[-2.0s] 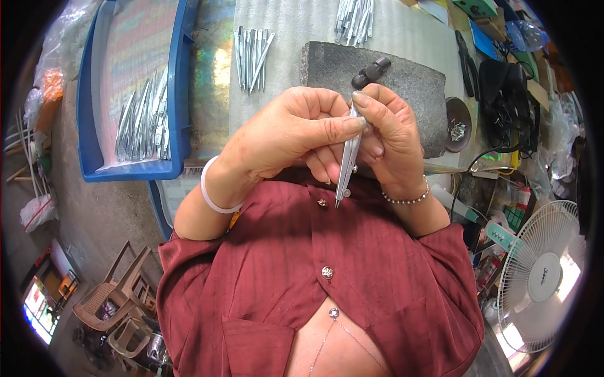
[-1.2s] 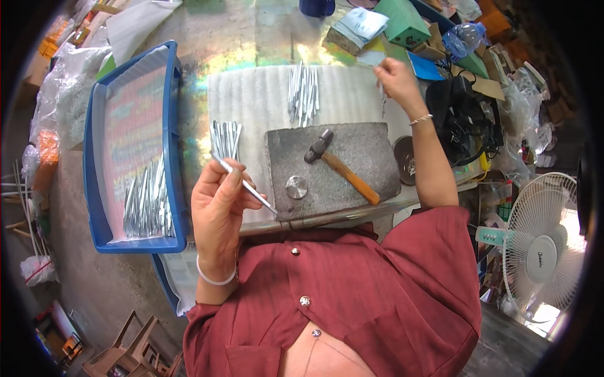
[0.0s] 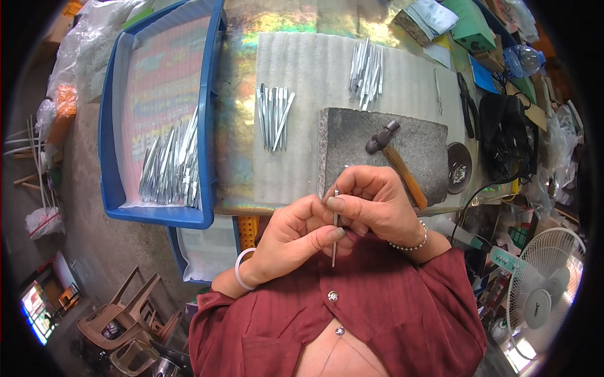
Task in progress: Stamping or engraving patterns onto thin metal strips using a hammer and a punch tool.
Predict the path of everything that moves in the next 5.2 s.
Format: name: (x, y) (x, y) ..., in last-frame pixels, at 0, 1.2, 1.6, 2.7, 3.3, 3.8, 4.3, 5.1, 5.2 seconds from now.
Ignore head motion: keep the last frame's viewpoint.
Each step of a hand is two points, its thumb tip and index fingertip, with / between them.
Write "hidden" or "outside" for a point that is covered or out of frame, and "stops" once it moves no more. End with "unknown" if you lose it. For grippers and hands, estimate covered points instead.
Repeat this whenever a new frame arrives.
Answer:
ball-peen hammer with wooden handle: (396, 161) (396, 161) (396, 161) (396, 161) (411, 157) (434, 175) (423, 182) (470, 162) (465, 158)
thin silver metal strip: (335, 226) (330, 219) (328, 219) (264, 93) hidden hidden hidden hidden hidden
thin silver metal strip: hidden hidden hidden hidden hidden hidden hidden (306, 156) (300, 172)
left hand: (334, 230)/(335, 225) (333, 218)/(332, 214) (328, 220)/(333, 214) (275, 107)/(267, 98) (275, 106)/(258, 83) (340, 65)/(334, 59) (340, 59)/(334, 60) (295, 162)/(284, 163) (295, 178)/(282, 178)
right hand: (334, 201)/(333, 201) (327, 187)/(328, 191) (322, 191)/(328, 191) (401, 171)/(410, 147) (400, 177)/(404, 151) (407, 189)/(412, 168) (396, 195)/(399, 172) (452, 167)/(457, 166) (450, 165)/(455, 164)

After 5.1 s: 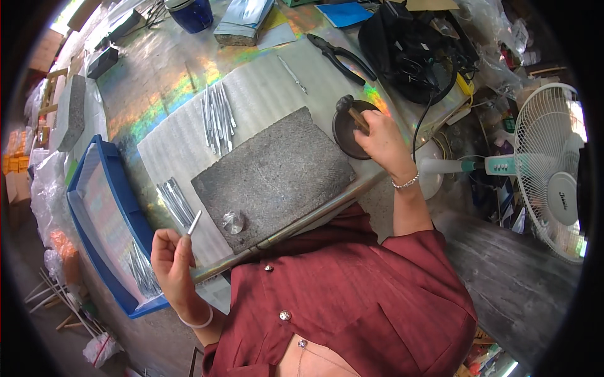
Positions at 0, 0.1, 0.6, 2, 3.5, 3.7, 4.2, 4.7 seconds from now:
ball-peen hammer with wooden handle: (358, 117) (352, 116) (399, 94) (234, 229) (252, 192) (255, 192) (253, 194) (247, 202)
thin silver metal strip: (192, 229) (194, 242) (212, 258) (200, 240) (202, 234) (208, 234) (208, 236) (240, 246)
tiny metal pin: hidden hidden hidden (224, 254) (230, 229) (235, 226) (233, 227) hidden
left hand: (185, 239)/(180, 243) (192, 249)/(184, 253) (224, 256)/(221, 248) (203, 245)/(210, 232) (224, 231)/(224, 227) (226, 229)/(228, 225) (224, 229)/(226, 226) (230, 234)/(233, 227)
right hand: (359, 129)/(365, 123) (357, 128)/(363, 122) (384, 107)/(384, 107) (227, 253)/(230, 248) (260, 207)/(252, 191) (261, 206)/(251, 187) (258, 210)/(252, 192) (252, 224)/(243, 204)

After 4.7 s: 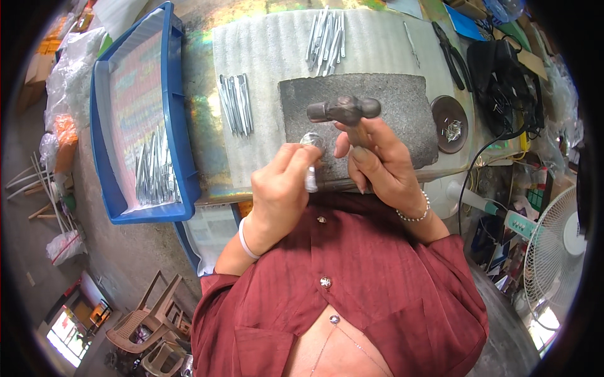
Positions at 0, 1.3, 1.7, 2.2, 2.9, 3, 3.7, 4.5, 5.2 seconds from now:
ball-peen hammer with wooden handle: (356, 130) (338, 212) (508, 366) (371, 122) (353, 122) stops
metal compass leg with thumbscrews: (412, 43) (412, 43) (412, 43) (412, 43) (412, 43) (412, 43) (383, 108) (319, 153) (315, 193)
thin silver metal strip: (311, 176) (321, 161) (327, 164) (246, 140) (248, 135) (255, 144) (282, 135) (305, 161) (307, 196)
left hand: (302, 159)/(315, 151) (308, 161)/(318, 153) (307, 161)/(319, 155) (263, 145)/(279, 147) (281, 150)/(283, 133) (283, 159)/(277, 130) (287, 150)/(298, 129) (304, 176)/(303, 165) (312, 173)/(305, 181)
right hand: (352, 156)/(345, 131) (393, 217)/(388, 181) (460, 286)/(473, 271) (388, 137)/(381, 102) (403, 95)/(402, 73) (420, 46)/(423, 36) (386, 92)/(375, 91) (309, 164)/(310, 149) (304, 146)/(317, 153)

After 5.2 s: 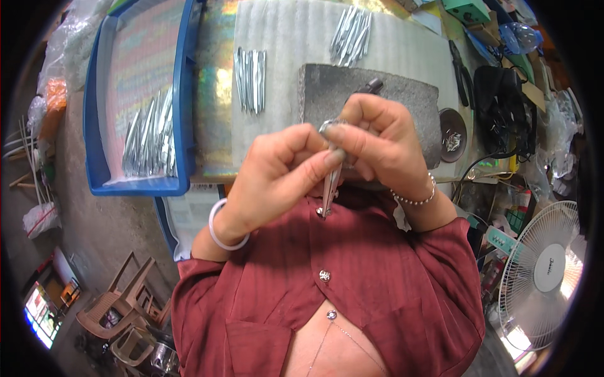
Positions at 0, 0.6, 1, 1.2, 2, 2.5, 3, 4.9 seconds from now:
metal compass leg with thumbscrews: (333, 179) (340, 176) (344, 171) (344, 171) (427, 46) (413, 44) stops
thin silver metal strip: (327, 181) (332, 179) (337, 173) (338, 173) (278, 118) (316, 128) (316, 182) (308, 180)
left hand: (336, 158)/(325, 165) (346, 144)/(337, 152) (352, 140)/(344, 149) (353, 141)/(344, 149) (274, 109)/(273, 105) (290, 123)/(291, 119) (317, 191)/(316, 185) (311, 189)/(322, 172)
right hand: (335, 129)/(345, 138) (344, 111)/(350, 126) (349, 111)/(353, 125) (351, 113)/(354, 127) (431, 18)/(431, 23) (342, 149)/(334, 123) (316, 155)/(316, 158) (300, 151)/(303, 155)

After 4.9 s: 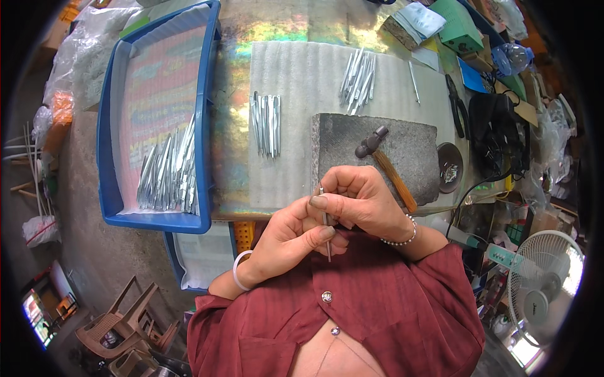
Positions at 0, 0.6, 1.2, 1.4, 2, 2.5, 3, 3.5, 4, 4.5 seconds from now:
ball-peen hammer with wooden handle: (386, 166) (386, 166) (386, 166) (381, 159) (389, 169) (479, 172) (448, 153) (452, 157) (470, 159) (469, 161)
thin silver metal strip: (325, 222) (294, 199) (255, 107) hidden hidden hidden hidden hidden hidden hidden
thin silver metal strip: hidden hidden hidden hidden hidden (312, 123) (312, 182) (295, 168) (290, 167) (318, 175)
left hand: (328, 230)/(336, 214) (268, 207)/(279, 193) (264, 108)/(255, 103) (283, 94)/(275, 88) (325, 77)/(313, 73) (299, 111)/(295, 111) (315, 183)/(315, 179) (315, 176)/(318, 171) (316, 181)/(313, 176) (335, 193)/(331, 177)
right hand: (319, 199)/(321, 201) (332, 204)/(326, 195) (393, 174)/(402, 147) (386, 180)/(389, 155) (384, 185)/(391, 163) (465, 171)/(466, 168) (441, 165)/(445, 163) (445, 167)/(451, 167) (457, 161)/(457, 162) (455, 162)/(454, 159)

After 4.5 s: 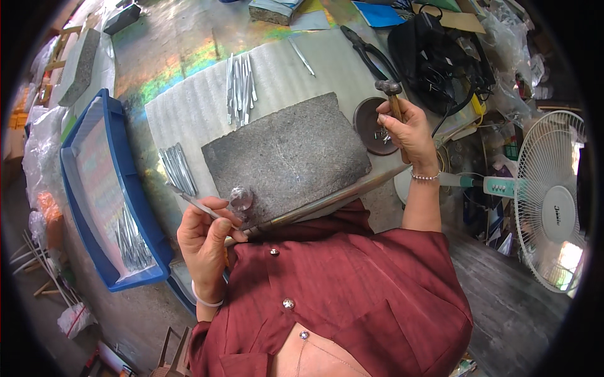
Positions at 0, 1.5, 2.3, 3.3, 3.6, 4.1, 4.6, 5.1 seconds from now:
ball-peen hammer with wooden handle: (395, 108) (276, 199) (245, 197) (276, 170) (276, 170) (241, 254) (257, 213) (260, 246)
thin silver metal strip: (205, 208) (226, 210) (192, 218) (209, 215) (208, 215) (246, 222) (260, 211) (256, 210)
tiny metal pin: hidden (255, 217) (222, 220) (240, 205) (240, 206) hidden hidden hidden
left hand: (226, 218)/(220, 204) (224, 211)/(236, 207) (192, 220)/(199, 213) (233, 208)/(236, 202) (232, 207)/(234, 201) (256, 217)/(249, 201) (245, 211)/(247, 202) (244, 210)/(246, 202)
right hand: (383, 117)/(382, 113) (258, 221)/(261, 208) (258, 212)/(247, 182) (273, 186)/(268, 165) (273, 189)/(269, 168) (254, 256)/(242, 244) (282, 230)/(261, 205) (304, 247)/(266, 227)

